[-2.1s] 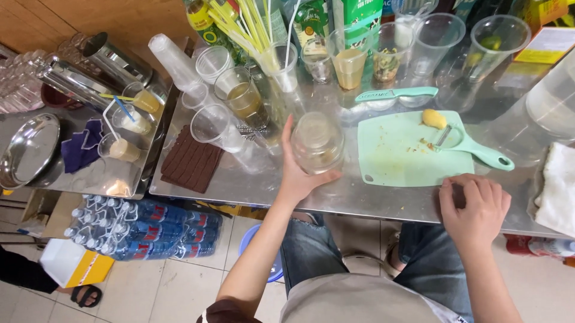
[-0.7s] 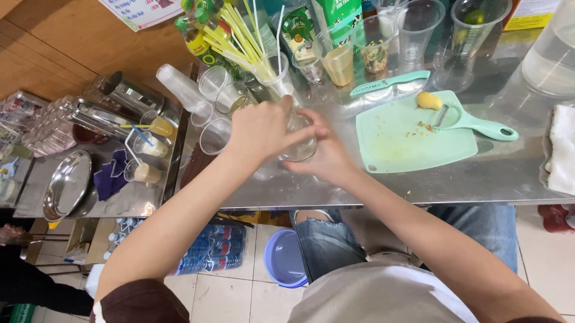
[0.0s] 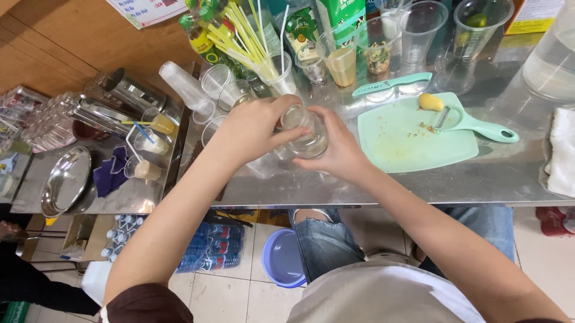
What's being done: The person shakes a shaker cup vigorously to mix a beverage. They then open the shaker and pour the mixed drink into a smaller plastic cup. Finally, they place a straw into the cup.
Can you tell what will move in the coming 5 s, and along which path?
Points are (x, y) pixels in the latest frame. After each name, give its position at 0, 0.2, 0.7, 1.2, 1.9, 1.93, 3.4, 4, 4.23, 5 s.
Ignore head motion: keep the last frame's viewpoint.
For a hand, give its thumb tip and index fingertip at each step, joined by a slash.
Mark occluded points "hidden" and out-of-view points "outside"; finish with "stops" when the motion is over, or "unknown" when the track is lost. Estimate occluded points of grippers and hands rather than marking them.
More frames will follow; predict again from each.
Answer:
clear plastic shaker: (308, 136) (315, 134) (316, 134) (316, 134) (318, 134) (317, 134) (343, 95) (395, 74) (396, 68) (403, 55)
small clear shaker cap: (294, 118) (300, 114) (304, 118) (304, 118) (277, 152) (279, 157) (282, 167) stops
small clear plastic cup: (205, 113) (205, 113) (205, 113) (205, 113) (205, 113) (205, 113) (254, 146) (327, 143) (331, 141) (337, 140)
left hand: (303, 130)/(300, 108) (311, 129)/(304, 105) (318, 128)/(316, 105) (316, 126)/(312, 101) (287, 151)/(269, 144) (292, 156)/(269, 146) (264, 152)/(236, 136) (347, 152)/(313, 111) (350, 154)/(319, 112) (357, 150)/(328, 109)
right hand: (293, 163)/(308, 106) (300, 162)/(313, 105) (303, 161)/(317, 103) (304, 160)/(317, 103) (304, 164)/(319, 103) (304, 163)/(319, 103) (341, 125)/(347, 58) (388, 86)/(346, 93) (386, 83)/(342, 96) (392, 79)/(346, 95)

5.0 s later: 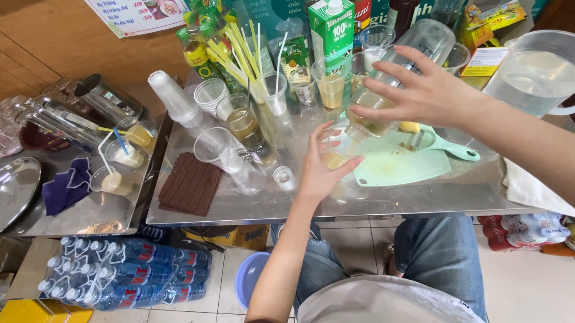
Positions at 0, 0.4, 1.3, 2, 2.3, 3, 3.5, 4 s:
clear plastic shaker: (401, 79) (403, 73) (411, 63) (418, 58) (417, 58) (413, 60) (414, 60) (397, 68)
small clear plastic cup: (336, 152) (339, 150) (356, 151) (356, 147) (355, 148) (358, 151) (360, 149) (363, 152)
left hand: (360, 159)/(331, 122) (362, 159)/(334, 123) (375, 162)/(349, 126) (376, 158)/(348, 121) (375, 159)/(348, 124) (376, 162)/(348, 128) (378, 160)/(351, 124) (382, 163)/(354, 125)
right hand: (388, 99)/(353, 109) (385, 93)/(354, 104) (392, 87)/(361, 101) (397, 79)/(365, 99) (395, 80)/(363, 100) (392, 87)/(361, 107) (390, 87)/(362, 107) (383, 101)/(367, 102)

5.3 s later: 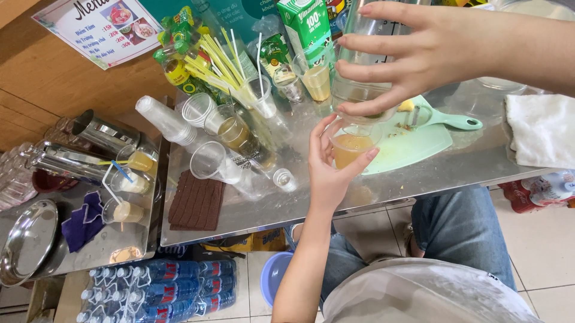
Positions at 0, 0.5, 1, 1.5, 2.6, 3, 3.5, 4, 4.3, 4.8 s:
clear plastic shaker: (374, 54) (372, 49) (374, 48) (375, 50) (346, 83) (346, 88) (335, 95) (341, 91) (338, 88) (351, 90)
small clear plastic cup: (352, 146) (349, 145) (351, 145) (354, 148) (336, 163) stops
left hand: (373, 153)/(337, 116) (370, 153)/(334, 117) (372, 153)/(336, 117) (370, 155)/(338, 121) (352, 168)/(323, 149) stops
right hand: (360, 78)/(341, 104) (362, 86)/(346, 98) (367, 83)/(348, 97) (365, 93)/(349, 98) (346, 106)/(319, 137) (343, 109)/(318, 138) (333, 120)/(311, 146) (336, 115)/(315, 141) (335, 110)/(312, 137) (354, 106)/(321, 141)

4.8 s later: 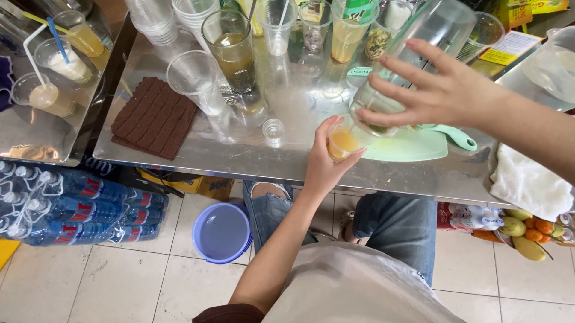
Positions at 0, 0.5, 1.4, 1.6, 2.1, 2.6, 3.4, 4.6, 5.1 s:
clear plastic shaker: (411, 66) (417, 57) (416, 61) (419, 60) (424, 52) (426, 49) (412, 68) (418, 78) (395, 89)
right hand: (396, 85)/(355, 110) (386, 83)/(360, 101) (388, 86)/(359, 102) (388, 85)/(361, 100) (389, 72)/(363, 87) (384, 73)/(357, 85) (394, 84)/(357, 99) (399, 113)/(336, 105) (380, 124)/(330, 115)

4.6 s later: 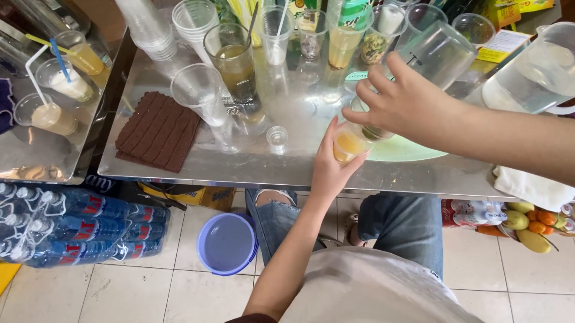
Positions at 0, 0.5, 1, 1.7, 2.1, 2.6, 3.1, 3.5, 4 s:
clear plastic shaker: (418, 79) (396, 91) (386, 93) (384, 95) (383, 99) (383, 96) (421, 96) (429, 93) (449, 99)
small clear plastic cup: (349, 144) (347, 151) (343, 154) (344, 155) (347, 154) (348, 157) (354, 148) stops
left hand: (366, 154)/(336, 118) (365, 155)/(339, 122) (366, 155)/(345, 126) (369, 161)/(339, 121) (373, 158)/(343, 120) (373, 156)/(341, 125) (375, 156)/(345, 120) (376, 155)/(345, 120) (373, 156)/(341, 121)
right hand: (400, 114)/(339, 110) (383, 126)/(333, 120) (399, 125)/(330, 121) (352, 155)/(303, 126) (390, 127)/(426, 56) (357, 134)/(396, 65) (409, 114)/(481, 58) (399, 117)/(479, 67) (409, 116)/(483, 76)

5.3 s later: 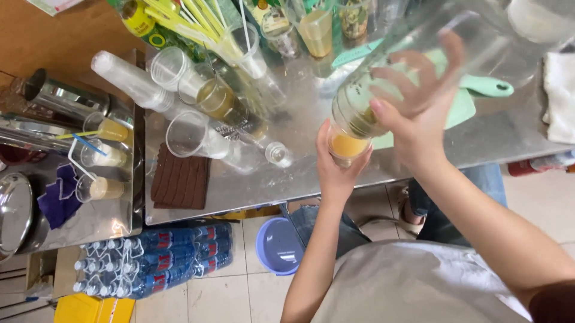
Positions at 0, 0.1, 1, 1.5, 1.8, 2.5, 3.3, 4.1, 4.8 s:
clear plastic shaker: (418, 70) (425, 70) (410, 67) (445, 75) (424, 79) (347, 108) (340, 108) (313, 147) (350, 104)
left hand: (370, 150)/(328, 121) (370, 150)/(328, 121) (370, 149)/(328, 121) (369, 151)/(327, 122) (369, 152)/(327, 121) (366, 156)/(324, 127) (364, 154)/(318, 133) (362, 157)/(324, 130) (375, 157)/(321, 127)
right hand: (372, 105)/(440, 40) (380, 105)/(462, 33) (394, 110)/(458, 36) (395, 112)/(462, 41) (385, 110)/(441, 48) (335, 151)/(370, 71) (332, 157)/(360, 75) (334, 168)/(323, 105) (334, 157)/(364, 75)

